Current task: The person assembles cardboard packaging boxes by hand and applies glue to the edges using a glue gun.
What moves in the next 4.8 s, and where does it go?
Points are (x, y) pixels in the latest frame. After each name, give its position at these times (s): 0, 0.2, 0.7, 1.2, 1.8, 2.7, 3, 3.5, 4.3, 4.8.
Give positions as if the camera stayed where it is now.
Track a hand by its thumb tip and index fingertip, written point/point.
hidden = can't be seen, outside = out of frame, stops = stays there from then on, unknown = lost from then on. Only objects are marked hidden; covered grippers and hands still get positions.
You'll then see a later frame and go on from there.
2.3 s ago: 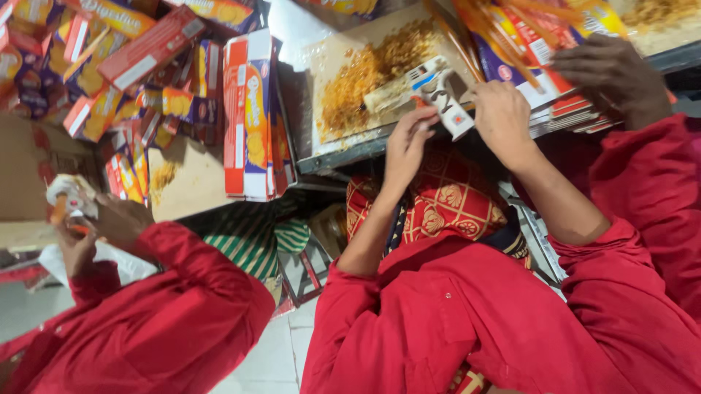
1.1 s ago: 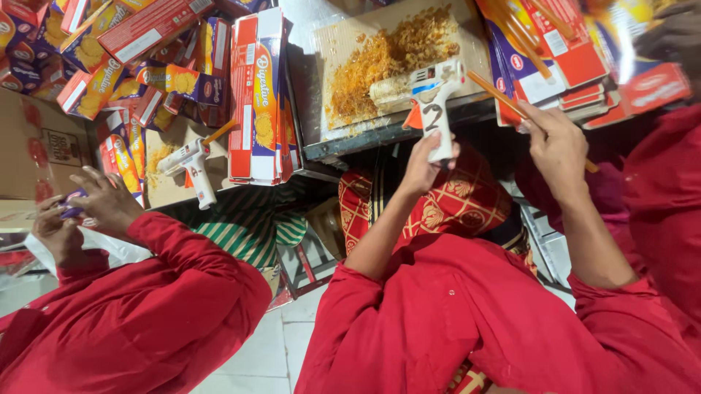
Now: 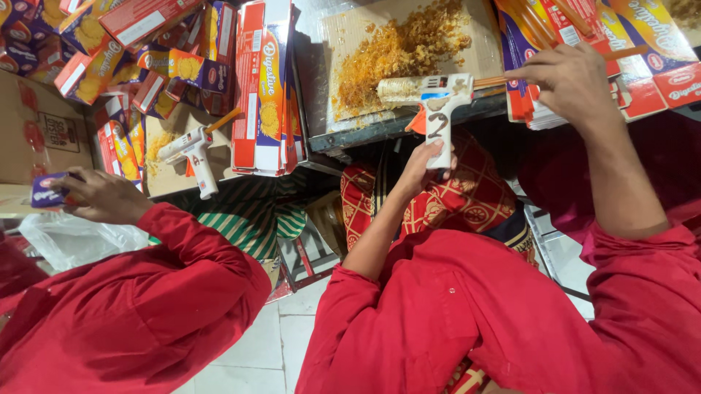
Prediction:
white glue gun marked 2: (435, 98) (418, 101) (436, 90) stops
long amber glue stick: (561, 67) (522, 56) (478, 55) hidden hidden (496, 54) stops
red and purple Digestive carton: (263, 88) (263, 88) (263, 88) (255, 74) (376, 92) (395, 171) (423, 184) (440, 206) (403, 182) (406, 172)
left hand: (438, 139)/(449, 149) (440, 133)/(453, 140) (371, 136)/(369, 125) (265, 117)/(262, 117) (347, 188)/(311, 179) (378, 203)/(376, 186) (410, 237)/(410, 192) (410, 262)/(431, 186) (395, 188)/(369, 140) (414, 190)/(379, 154)
right hand: (540, 82)/(512, 75) (517, 69)/(495, 65) (502, 59)/(487, 47) (416, 122)/(404, 120) (384, 160)/(382, 142) (405, 139)/(398, 126) (434, 187)/(415, 182) (479, 245)/(436, 225) (432, 165)/(417, 157) (410, 169)/(402, 132)

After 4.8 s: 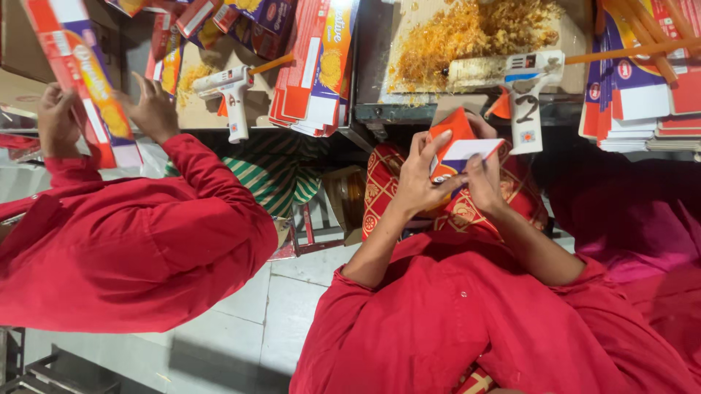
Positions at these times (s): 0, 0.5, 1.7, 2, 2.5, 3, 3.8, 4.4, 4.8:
white glue gun marked 2: (517, 79) (517, 79) (528, 84) (494, 135) (508, 131) (514, 126) (535, 34) stops
long amber glue stick: (635, 50) (635, 50) (608, 92) (608, 181) (626, 187) (638, 180) (640, 17) stops
red and purple Digestive carton: (460, 159) (460, 152) (396, 147) (419, 155) (432, 146) (426, 145) (430, 157) (433, 163) (434, 163)
left hand: (464, 180)/(441, 134) (472, 183)/(446, 149) (414, 146)/(373, 122) (442, 147)/(409, 117) (453, 151)/(422, 120) (446, 148)/(413, 118) (438, 153)/(419, 126) (442, 159)/(425, 139) (445, 166)/(424, 138)
right hand: (476, 157)/(471, 117) (480, 145)/(463, 138) (503, 116)/(495, 99) (478, 166)/(473, 139) (484, 157)/(480, 147) (493, 153)/(487, 141) (472, 127)/(489, 70) (478, 142)/(444, 135) (464, 146)/(443, 145)

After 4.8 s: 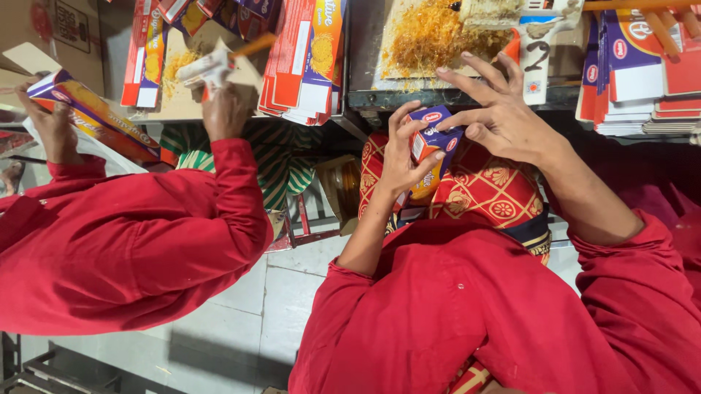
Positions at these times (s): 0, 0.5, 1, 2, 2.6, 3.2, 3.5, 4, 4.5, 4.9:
red and purple Digestive carton: (432, 151) (395, 124) hidden hidden hidden hidden hidden hidden hidden hidden
red and purple Digestive carton: (308, 48) (308, 48) (308, 48) (308, 48) (313, 30) (478, 37) (384, 137) (417, 160) (465, 150) (478, 184)
left hand: (443, 154)/(421, 125) (349, 97)/(327, 83) (386, 110)/(377, 89) (420, 136)/(427, 136) (341, 60)/(300, 32) (459, 160)/(441, 123) (385, 135)/(383, 119) (407, 143)/(407, 131) (439, 148)/(438, 137) (441, 235)/(475, 157)
right hand: (463, 133)/(441, 132) (439, 184)/(434, 114) outside (672, 51)/outside (604, 72)/(620, 51) (456, 81)/(469, 60) (443, 120)/(462, 73) (474, 78)/(475, 77) (507, 138)/(508, 112) (508, 205)/(496, 190)

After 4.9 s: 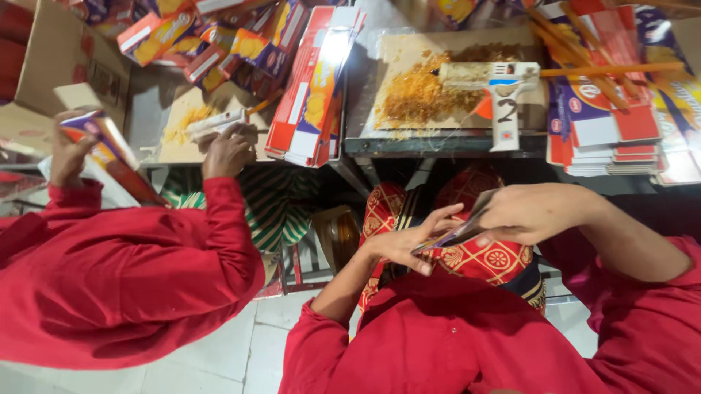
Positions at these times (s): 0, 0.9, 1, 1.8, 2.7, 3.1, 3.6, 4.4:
white glue gun marked 2: (498, 85) (498, 85) (498, 85) (501, 87) (469, 149) (470, 147) (475, 149) (509, 73)
long amber glue stick: (611, 70) (611, 70) (611, 70) (608, 101) (584, 166) (586, 164) (588, 161) (598, 63)
red and purple Digestive carton: (458, 228) (433, 201) (432, 195) (399, 188) (416, 191) stops
left hand: (429, 277)/(459, 205) (442, 213)/(429, 175) (446, 213)/(428, 178) (414, 183)/(379, 162) (435, 174)/(407, 146) (438, 175)/(409, 146) (435, 175)/(406, 148) (420, 171)/(407, 151)
right hand: (489, 248)/(478, 236) (461, 184)/(458, 150) (456, 173)/(447, 149) (523, 108)/(499, 108) (461, 174)/(454, 161) (465, 173)/(458, 161) (464, 174)/(461, 167) (514, 80)/(529, 94)

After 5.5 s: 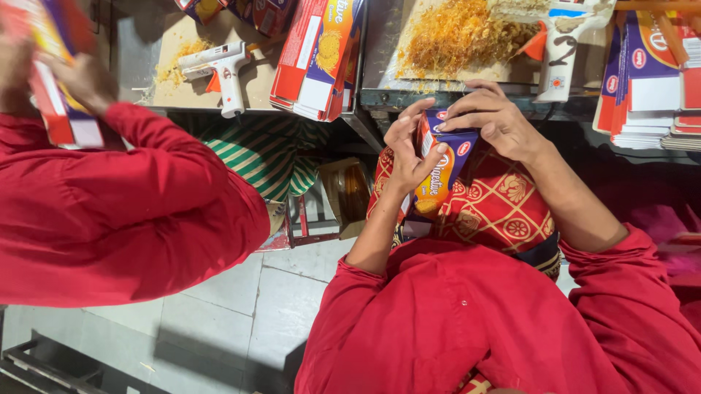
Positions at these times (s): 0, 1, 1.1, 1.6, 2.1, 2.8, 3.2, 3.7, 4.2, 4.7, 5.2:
red and purple Digestive carton: (440, 162) (358, 35) (367, 26) (383, 54) hidden hidden hidden hidden hidden hidden hidden
red and purple Digestive carton: (320, 49) (320, 49) (320, 49) (320, 49) (317, 17) (457, 71) (438, 142) (461, 145) (467, 181) (468, 152) (471, 151)
left hand: (444, 141)/(410, 117) (336, 124)/(331, 113) (337, 141)/(329, 128) (348, 124)/(348, 110) (336, 64)/(307, 37) (420, 157)/(393, 127) (424, 151)/(423, 140) (434, 165)/(441, 143) (454, 207)/(465, 147) (479, 175)/(456, 123) (488, 178)/(458, 137)
right hand: (487, 128)/(448, 128) (375, 53)/outside (371, 47)/outside (456, 34)/outside unknown

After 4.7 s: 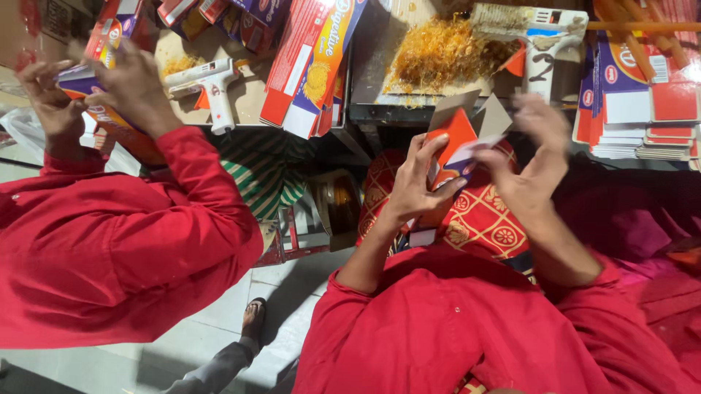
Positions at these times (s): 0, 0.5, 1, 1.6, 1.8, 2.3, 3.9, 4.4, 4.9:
white glue gun marked 2: (537, 36) (537, 36) (539, 30) (535, 48) (509, 122) (483, 133) (511, 29) stops
long amber glue stick: (646, 26) (646, 26) (666, 18) (645, 50) (624, 197) (604, 215) (597, 7) stops
red and purple Digestive carton: (451, 162) (454, 161) (416, 145) (416, 143) (418, 141) (422, 147) (424, 153) hidden hidden
left hand: (463, 184)/(439, 135) (472, 187)/(441, 148) (437, 154)/(399, 129) (434, 141)/(397, 115) (437, 140)/(403, 113) (446, 145)/(413, 117) (431, 145)/(410, 122) (350, 68)/(328, 47) (307, 55)/(278, 32)
right hand: (484, 155)/(503, 122) (471, 143)/(488, 125) (534, 75)/(545, 62) (509, 84)/(506, 68) (490, 145)/(488, 124) (470, 160)/(471, 145) (445, 147)/(437, 125) (566, 117)/(594, 67) (586, 86)/(615, 49)

